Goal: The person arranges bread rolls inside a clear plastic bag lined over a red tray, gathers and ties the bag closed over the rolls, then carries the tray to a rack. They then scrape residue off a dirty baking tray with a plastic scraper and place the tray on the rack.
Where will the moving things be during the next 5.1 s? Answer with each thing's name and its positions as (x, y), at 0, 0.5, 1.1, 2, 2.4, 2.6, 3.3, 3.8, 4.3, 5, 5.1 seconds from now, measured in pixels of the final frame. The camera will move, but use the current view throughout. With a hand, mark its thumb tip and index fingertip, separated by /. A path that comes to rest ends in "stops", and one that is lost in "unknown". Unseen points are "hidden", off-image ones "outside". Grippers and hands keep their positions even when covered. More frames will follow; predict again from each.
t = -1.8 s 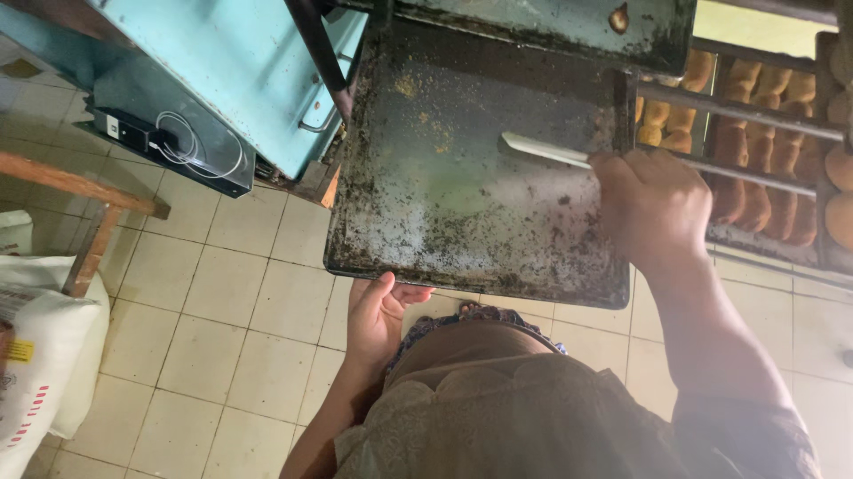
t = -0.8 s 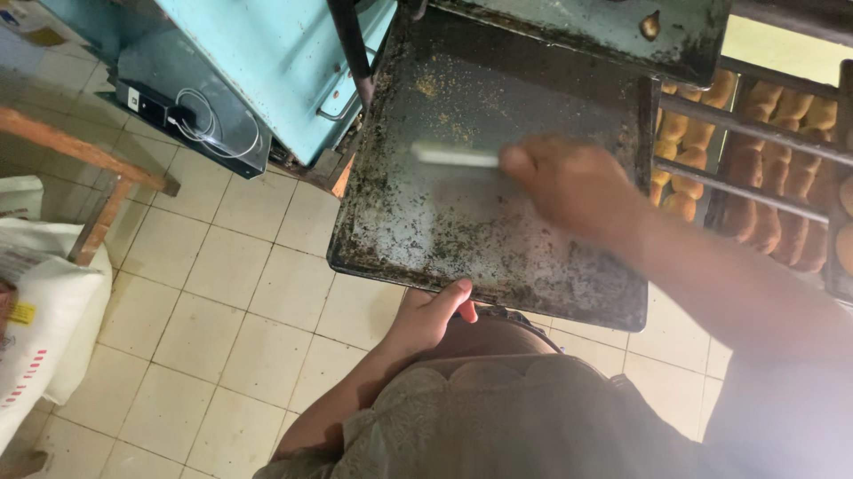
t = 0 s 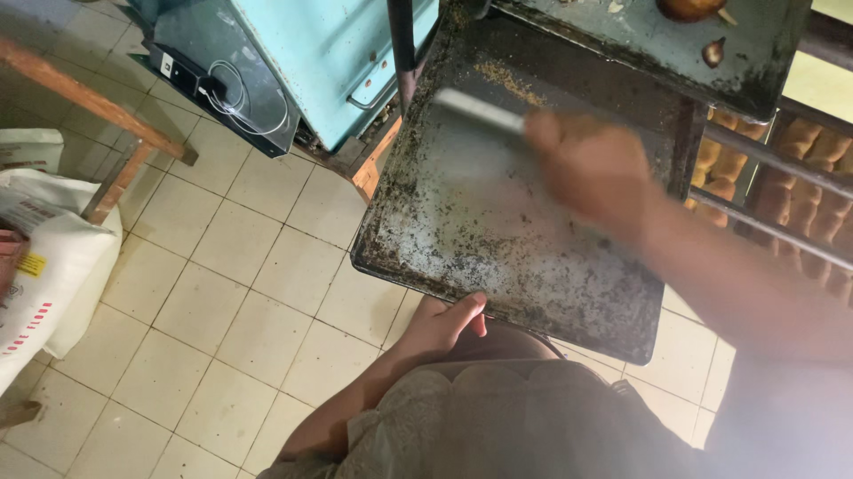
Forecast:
dirty dark baking tray: (530, 186) (527, 189) (513, 177) (559, 158) (536, 150) (538, 137) (549, 100) (543, 96) (539, 97) (520, 111) (516, 114)
white plastic scraper: (482, 112) (515, 133) (761, 213) (822, 250) (690, 219) (642, 210) (680, 182) (644, 151) (622, 144) stops
left hand: (482, 296)/(474, 333) (474, 295)/(469, 330) (434, 256)/(439, 273) (476, 238)/(498, 168) (478, 257)/(477, 284) (472, 224)/(482, 248) (501, 144)/(506, 164) (498, 131)/(495, 139) (491, 125)/(500, 117) (467, 141)/(478, 128) (461, 147)/(472, 130)
right hand: (548, 141)/(546, 134) (580, 167)/(573, 145) (778, 229)/(778, 228) (790, 262)/(829, 270) (721, 250)/(722, 239) (680, 234)/(679, 212) (683, 223)/(694, 200) (635, 198)/(642, 171) (669, 174)/(670, 150) (633, 198)/(639, 177) (629, 208)/(633, 188)

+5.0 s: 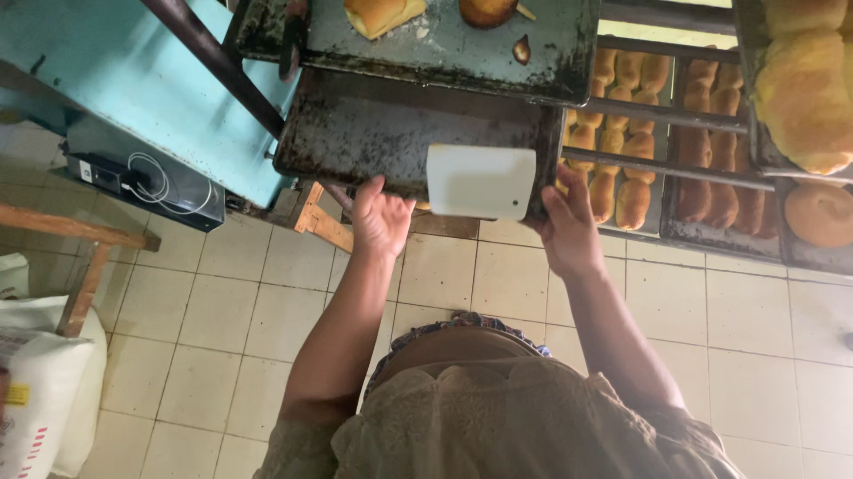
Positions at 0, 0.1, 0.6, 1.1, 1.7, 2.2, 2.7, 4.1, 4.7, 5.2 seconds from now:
dirty dark baking tray: (422, 137) (418, 140) (417, 131) (421, 129) (428, 132) (436, 161) (422, 159) (430, 155) (433, 155) (436, 149)
white plastic scraper: (481, 182) (481, 182) (481, 182) (481, 182) (485, 168) (500, 215) (482, 200) (510, 174) stops
left hand: (381, 179)/(391, 162) (375, 188)/(386, 166) (382, 169)/(384, 148) (384, 152)/(381, 146) (354, 163)/(352, 168) (360, 226)/(353, 213) (330, 216)/(326, 195) (330, 190)/(296, 173) (349, 188)/(309, 175) (351, 169)/(303, 162)
right hand: (551, 190)/(555, 166) (549, 202)/(552, 178) (548, 191)/(560, 163) (546, 161)/(572, 126) (575, 165)/(571, 137) (582, 218)/(584, 175) (549, 211)/(558, 162) (575, 201)/(616, 154) (539, 224)/(553, 179) (536, 211)/(555, 162)

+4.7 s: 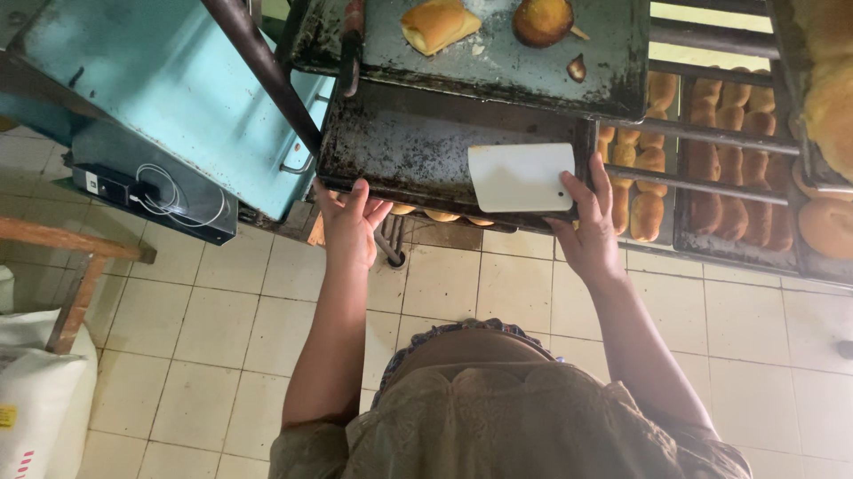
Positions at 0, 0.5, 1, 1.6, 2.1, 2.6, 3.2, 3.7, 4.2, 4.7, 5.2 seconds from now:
dirty dark baking tray: (456, 149) (459, 143) (460, 147) (475, 140) stops
left hand: (362, 186)/(320, 174) (365, 167)/(315, 160) (347, 170)/(321, 159) (362, 212)/(358, 206) (366, 283)/(397, 249) (361, 288)/(373, 257) (529, 361)/(548, 309) (534, 308)/(577, 305) (620, 464)/(654, 421) outside (613, 432)/(593, 426)
right hand: (550, 222)/(566, 176) (547, 209)/(568, 160) (578, 198)/(603, 163) (584, 221)/(592, 218) (392, 300)/(369, 277) (415, 297)/(381, 257) (534, 284)/(499, 259) (499, 361)/(497, 313) (700, 438)/(641, 378) outside/(631, 434) outside

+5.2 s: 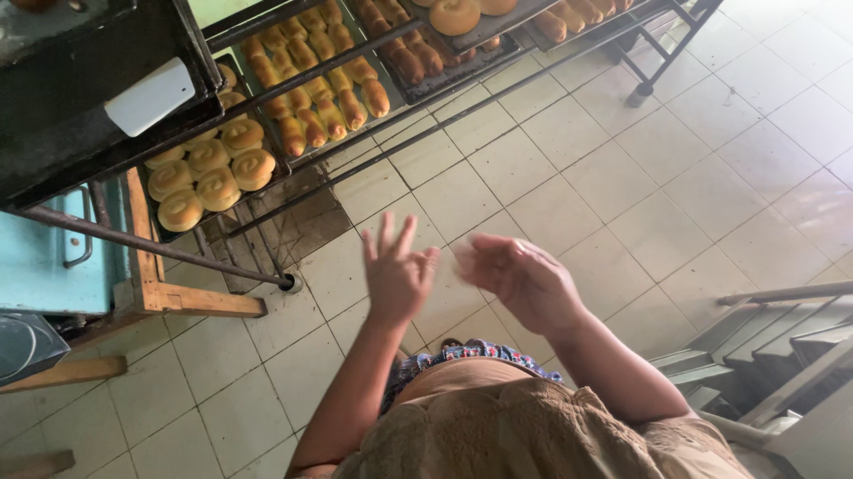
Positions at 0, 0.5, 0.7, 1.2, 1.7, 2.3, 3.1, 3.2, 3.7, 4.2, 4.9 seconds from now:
left hand: (435, 257)/(426, 266) (451, 280)/(430, 233) (442, 278)/(436, 271) (453, 250)/(430, 210) (578, 250)/(596, 191) (490, 93)/(486, 41) (322, 20)/(345, 16) (318, 19)/(338, 14) (292, 24)/(312, 26) (399, 3)/outside outside
right hand: (527, 244)/(485, 249) (456, 299)/(459, 231) (464, 286)/(451, 241) (469, 270)/(471, 227) (570, 165)/(504, 156) (530, 115)/(543, 108) (440, 24)/outside (440, 25)/outside (436, 26)/outside outside outside

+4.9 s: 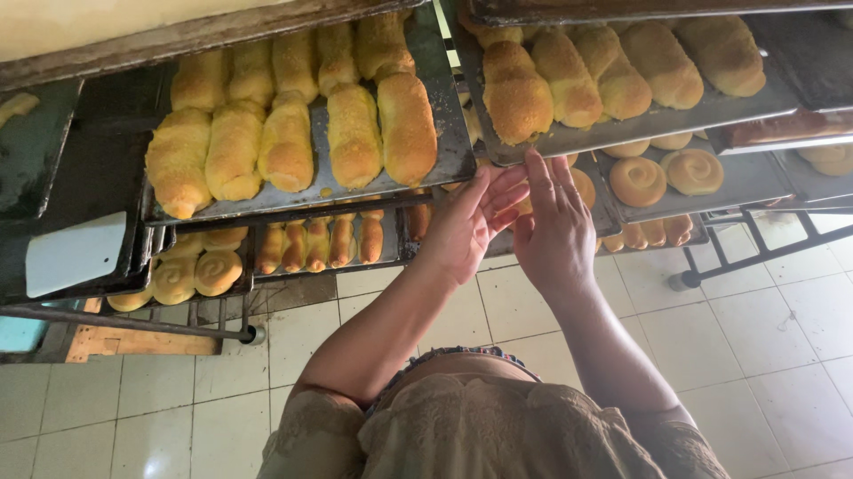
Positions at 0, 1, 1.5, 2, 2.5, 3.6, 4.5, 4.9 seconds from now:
left hand: (479, 171)/(514, 165) (492, 228)/(486, 196) (367, 220)/(361, 213) (301, 207)/(298, 205) (303, 204)/(300, 199) (333, 213)/(325, 203) (398, 281)/(374, 285) (445, 312)/(444, 294)
right hand: (532, 219)/(536, 152) (547, 174)/(547, 144) (554, 177)/(573, 166) (478, 185)/(478, 180) (451, 185)/(459, 182) (421, 273)/(424, 259) (518, 271)/(534, 256) (521, 309)/(535, 286)

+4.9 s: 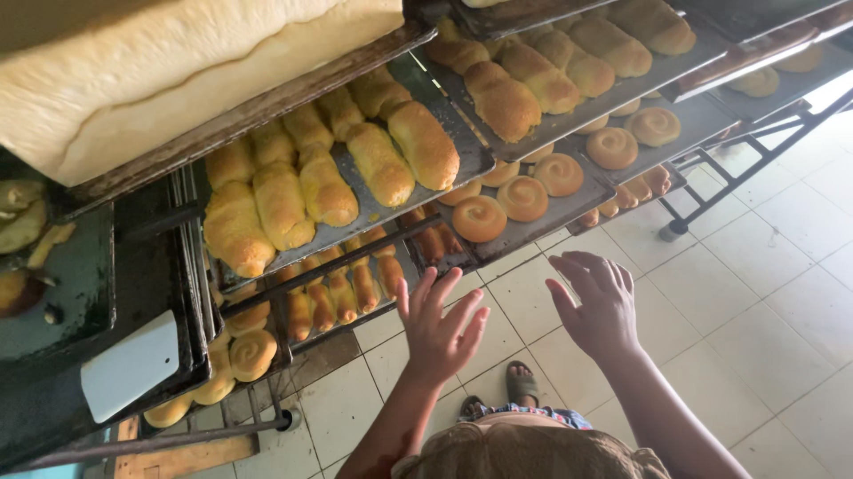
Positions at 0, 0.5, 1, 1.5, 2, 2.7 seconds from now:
left hand: (483, 310)/(479, 293) (488, 320)/(484, 300) (540, 285)/(537, 266) (569, 270)/(555, 240) (596, 266)/(584, 230) (575, 307)/(547, 274)
right hand: (550, 285)/(555, 259) (515, 300)/(509, 266) (573, 262)/(563, 229) (652, 204)/(656, 154) (631, 249)/(625, 198) (601, 303)/(579, 250)

